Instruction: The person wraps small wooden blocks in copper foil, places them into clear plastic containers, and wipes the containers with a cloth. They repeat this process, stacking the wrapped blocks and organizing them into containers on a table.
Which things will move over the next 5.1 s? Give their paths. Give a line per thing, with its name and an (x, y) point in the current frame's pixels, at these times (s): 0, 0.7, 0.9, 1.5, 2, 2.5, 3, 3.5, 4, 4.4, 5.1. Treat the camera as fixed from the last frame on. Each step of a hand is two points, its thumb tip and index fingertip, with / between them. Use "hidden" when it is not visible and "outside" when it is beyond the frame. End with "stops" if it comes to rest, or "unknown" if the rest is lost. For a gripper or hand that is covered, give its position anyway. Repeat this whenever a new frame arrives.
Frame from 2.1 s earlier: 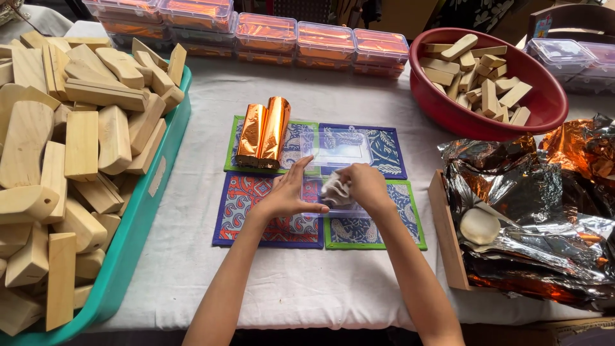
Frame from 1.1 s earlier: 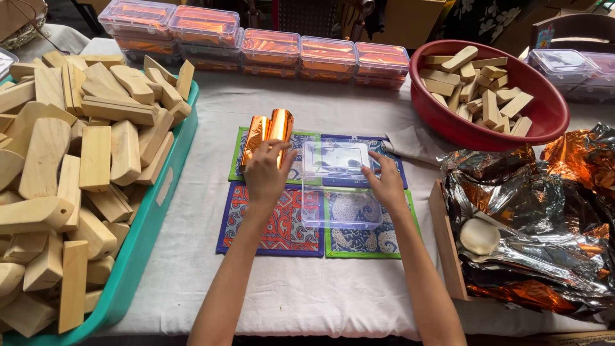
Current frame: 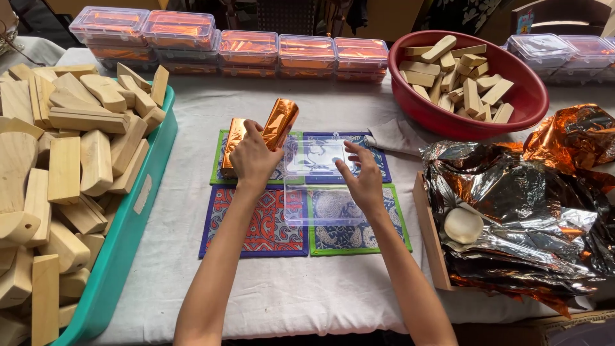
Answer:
copper foil-wrapped block: (279, 125) (313, 146) (308, 146) (311, 150) (309, 177) (319, 197) (320, 205) (329, 204) (330, 208) (329, 208) (320, 208)
left hand: (272, 153)/(252, 133) (315, 168)/(295, 153) (314, 168)/(289, 155) (324, 175)/(297, 159) (302, 179)/(277, 135) (311, 207)/(305, 191) (310, 203)/(309, 196) (325, 207)/(323, 196) (326, 207)/(324, 198) (325, 209)/(323, 199) (301, 202)/(304, 192)
right hand: (335, 163)/(344, 144) (366, 155)/(332, 145) (333, 178)/(330, 145) (336, 165)/(338, 167) (340, 178)/(339, 176) (341, 197)/(341, 194) (337, 206)/(331, 192) (349, 216)/(341, 190) (357, 208)/(348, 192) (358, 200)/(345, 189) (333, 204)/(328, 197)

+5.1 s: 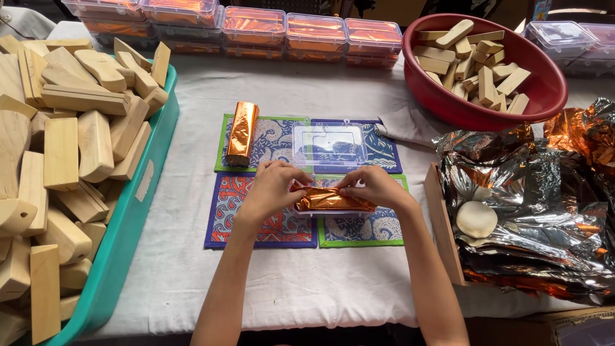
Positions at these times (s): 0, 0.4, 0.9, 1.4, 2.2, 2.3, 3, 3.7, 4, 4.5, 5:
copper foil-wrapped block: (242, 133) (242, 133) (242, 133) (244, 125) (308, 127) (316, 129) (340, 144) (342, 157) (338, 165) (332, 174) (327, 175)
left hand: (309, 192)/(312, 180) (304, 198)/(287, 154) (293, 202)/(299, 160) (283, 153)/(277, 138) (307, 145)/(282, 127) (315, 147)/(295, 134) (341, 168)/(331, 144) (342, 176)/(319, 129) (324, 166)/(318, 158) (320, 181)/(309, 166) (315, 178)/(304, 155)
right hand: (342, 193)/(337, 186) (342, 194)/(337, 186) (342, 194)/(336, 186) (342, 193)/(337, 186) (336, 182)/(331, 167) (339, 166)/(336, 151) (361, 146)/(351, 147) (365, 147)/(356, 144) (352, 155)/(347, 153) (341, 164)/(338, 161) (335, 171)/(338, 163)

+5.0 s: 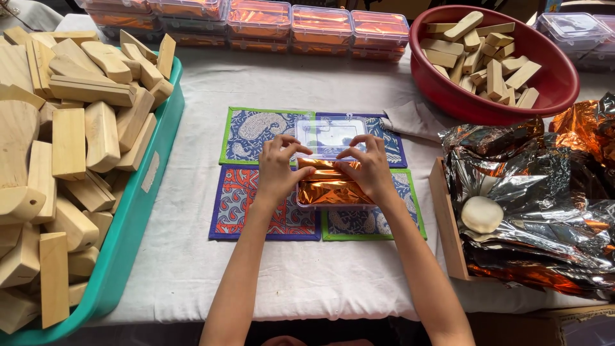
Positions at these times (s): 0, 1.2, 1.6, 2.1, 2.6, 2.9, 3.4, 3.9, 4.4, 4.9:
clear plastic container with hinged lid: (333, 163) (333, 163) (334, 164) (336, 179) (336, 180) (339, 182) (335, 182) (324, 169) (324, 163) (325, 160)
copper foil-wrapped block: (334, 193) (334, 193) (334, 193) (334, 193) (334, 193) (334, 193) (336, 191) (324, 178) (324, 172) (325, 169)
copper foil-wrapped block: (329, 170) (337, 170) (341, 170) (341, 171) (339, 169) (339, 169) (337, 169) (324, 156) (324, 150) (324, 147)
left hand: (317, 173)/(305, 150) (326, 192)/(322, 179) (325, 188)/(321, 179) (320, 189)/(320, 175) (303, 182)/(305, 170) (294, 151)/(294, 147) (311, 182)/(303, 151) (298, 165)/(299, 145) (312, 184)/(299, 145) (311, 198)/(311, 155)
right hand: (337, 166)/(339, 158) (357, 189)/(355, 177) (363, 160)/(382, 126) (396, 164)/(370, 149) (365, 189)/(363, 151) (371, 189)/(361, 166) (375, 174)/(366, 149) (357, 163)/(343, 149) (341, 181)/(339, 151) (340, 201)/(335, 154)

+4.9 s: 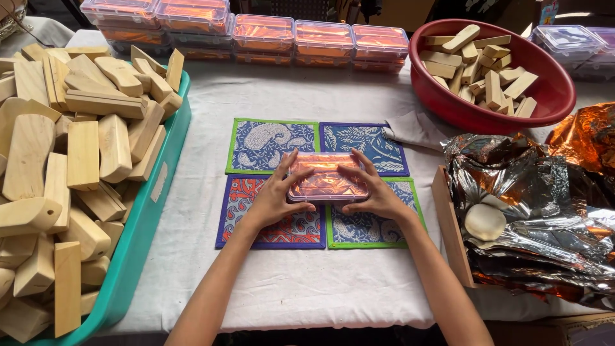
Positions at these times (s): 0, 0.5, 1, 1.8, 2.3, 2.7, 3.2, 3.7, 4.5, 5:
clear plastic container with hinged lid: (328, 177) (328, 175) (328, 182) (306, 176) (306, 177) (339, 178) (319, 178) (339, 181) (332, 177) (343, 180)
white cloth: (415, 131) (415, 131) (417, 137) (344, 181) (338, 178) (302, 192) (345, 171) (369, 165) (357, 168) (380, 168)
left hand: (314, 214)/(314, 171) (311, 210)/(313, 168) (306, 196)/(289, 153) (299, 181)/(297, 172) (290, 172)/(287, 158) (282, 167)/(280, 159) (304, 185)/(287, 159) (315, 197)/(305, 157) (319, 208)/(308, 155) (322, 208)/(307, 161)
right hand: (343, 217)/(337, 170) (355, 208)/(347, 159) (383, 146)/(399, 140) (351, 174)/(349, 162) (331, 176)/(333, 148) (296, 201)/(296, 170) (353, 162)/(361, 141) (384, 156)/(386, 149) (352, 162)/(371, 136) (394, 155)/(377, 149)

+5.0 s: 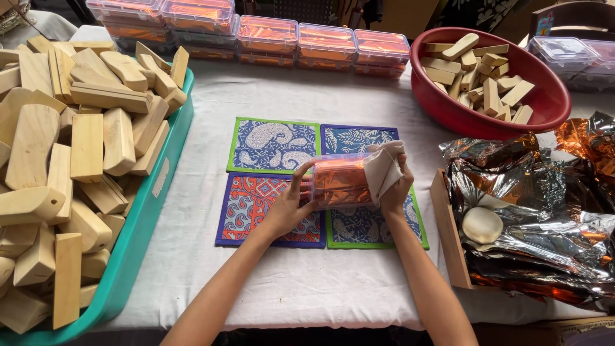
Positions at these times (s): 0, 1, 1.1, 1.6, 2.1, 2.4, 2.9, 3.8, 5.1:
clear plastic container with hinged lid: (346, 181) (347, 177) (346, 178) (321, 156) (319, 163) (315, 117) (279, 29) outside outside
white cloth: (383, 170) (403, 128) (413, 145) (410, 144) (410, 144) (410, 144) (410, 144) (410, 144) (330, 151)
left hand: (325, 208)/(311, 161) (325, 197)/(311, 157) (324, 198)/(309, 157) (295, 170)/(282, 149) (288, 169)/(282, 156) (295, 172)/(290, 163) (310, 200)/(311, 189) (325, 202)/(322, 200) (321, 160)/(325, 140)
right hand: (397, 157)/(380, 151) (409, 143)/(408, 127) (407, 153)/(408, 132) (330, 203)/(340, 171) (333, 187)/(324, 173) (328, 136)/(328, 120) (294, 52)/(293, 42) (267, 21)/(263, 10) (348, 146)/(341, 128)

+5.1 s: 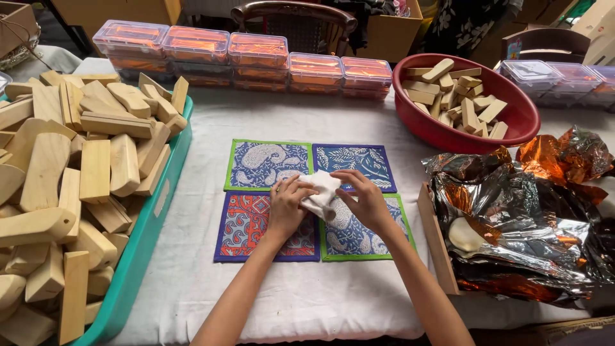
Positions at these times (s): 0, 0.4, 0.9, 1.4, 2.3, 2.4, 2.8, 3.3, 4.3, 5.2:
white cloth: (320, 193) (324, 205) (329, 225) (327, 228) (327, 233) (329, 233) (329, 231) (328, 223) (326, 224) (314, 218)
small wooden blocks: hidden hidden hidden hidden hidden hidden (474, 130) (393, 100) hidden hidden
left hand: (311, 202)/(315, 184) (318, 214)/(319, 203) (317, 235)/(322, 224) (319, 237)/(323, 224) (316, 242)/(324, 230) (313, 242)/(323, 230) (319, 239)/(325, 228) (320, 227)/(319, 217) (313, 226)/(294, 194) (308, 229)/(303, 207)
right hand: (335, 191)/(330, 175) (386, 121)/(409, 110) (456, 154)/(487, 134) (466, 158)/(486, 144) (467, 154)/(463, 133) (468, 155)/(462, 136) (458, 143)/(466, 131) (386, 110)/(395, 98) (333, 216)/(340, 187) (318, 220)/(322, 217)

